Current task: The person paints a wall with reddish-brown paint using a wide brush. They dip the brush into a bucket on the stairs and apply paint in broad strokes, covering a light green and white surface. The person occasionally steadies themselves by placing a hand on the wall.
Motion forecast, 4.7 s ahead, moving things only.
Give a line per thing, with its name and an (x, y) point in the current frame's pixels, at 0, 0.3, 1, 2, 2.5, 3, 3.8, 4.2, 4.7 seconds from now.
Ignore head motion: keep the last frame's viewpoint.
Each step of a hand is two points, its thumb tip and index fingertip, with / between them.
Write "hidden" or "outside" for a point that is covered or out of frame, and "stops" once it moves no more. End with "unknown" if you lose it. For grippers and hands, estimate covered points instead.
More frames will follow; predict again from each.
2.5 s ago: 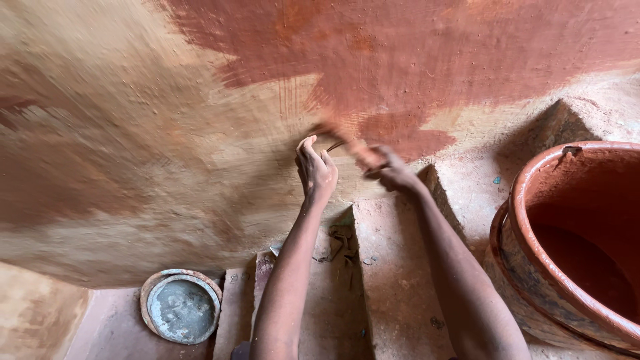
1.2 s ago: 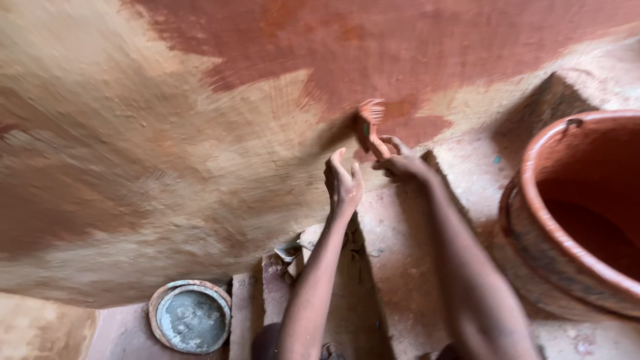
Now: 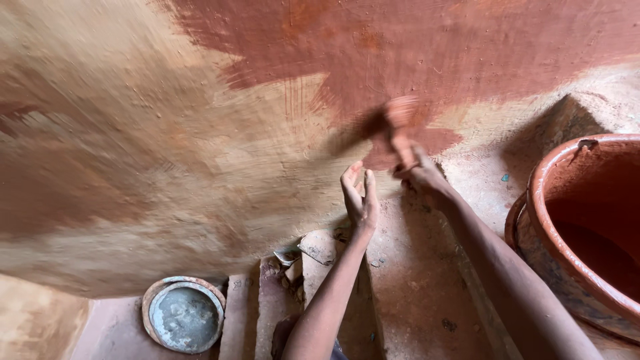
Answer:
wide paint-covered brush: (399, 128) (427, 121) (432, 120) (393, 108) (326, 125) (267, 123) (213, 130) (300, 107) (295, 111)
left hand: (368, 173)/(355, 162) (348, 172)/(335, 162) (319, 166)/(318, 151) (322, 170)/(315, 155) (326, 163)/(319, 146) (285, 165)/(272, 149) (254, 166)/(227, 157) (323, 154)/(304, 135) (318, 167)/(296, 142)
right hand: (403, 165)/(411, 147) (414, 149)/(426, 138) (416, 141)/(427, 139) (389, 141)/(408, 117) (336, 149)/(340, 139) (331, 137)/(333, 136) (360, 122)/(362, 130) (306, 154)/(315, 122) (302, 160)/(302, 133)

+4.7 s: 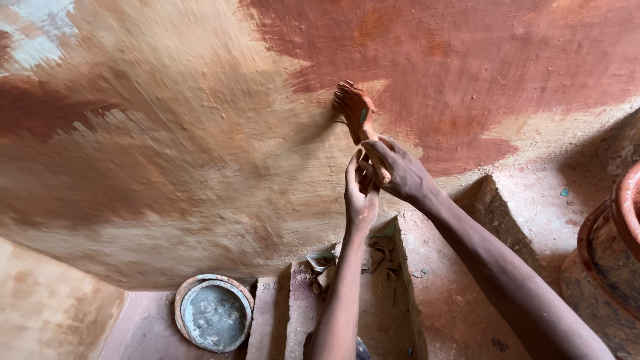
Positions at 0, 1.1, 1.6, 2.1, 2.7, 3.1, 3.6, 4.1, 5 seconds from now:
wide paint-covered brush: (361, 120) (384, 98) (354, 120) (349, 127) (364, 118) (366, 125) (320, 107) (384, 104) (386, 105)
left hand: (380, 176)/(359, 150) (352, 168)/(343, 151) (355, 167)/(343, 151) (356, 177)/(338, 169) (376, 179)/(364, 170) (385, 180)/(368, 165) (361, 163)/(336, 150) (381, 167)/(364, 149) (413, 177)/(386, 147)
right hand: (365, 169)/(365, 142) (370, 160)/(367, 139) (365, 186)/(362, 149) (363, 193)/(364, 168) (364, 181)/(366, 177) (389, 159)/(385, 161) (404, 165)/(406, 162) (436, 177)/(437, 176) (395, 138)/(406, 124)

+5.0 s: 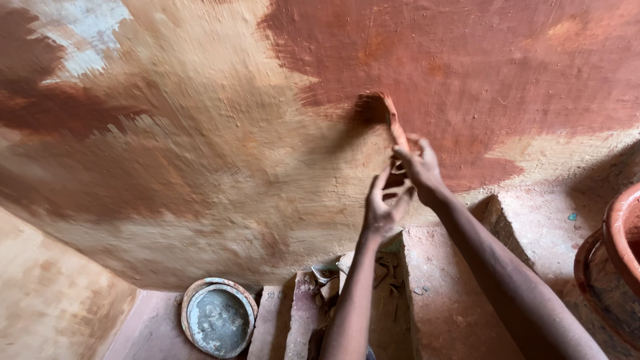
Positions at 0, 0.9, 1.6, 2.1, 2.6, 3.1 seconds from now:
wide paint-covered brush: (391, 120) (411, 95) (430, 72) (405, 113) (408, 170) (457, 89)
left hand: (409, 187)/(388, 158) (343, 181)/(332, 174) (353, 182)/(347, 177) (362, 183)/(355, 178) (371, 186)/(363, 178) (386, 187)/(378, 181)
right hand: (397, 150)/(410, 138) (389, 135)/(418, 115) (411, 121)/(441, 94) (413, 131)/(413, 122) (416, 181)/(409, 186) (461, 118)/(464, 124)

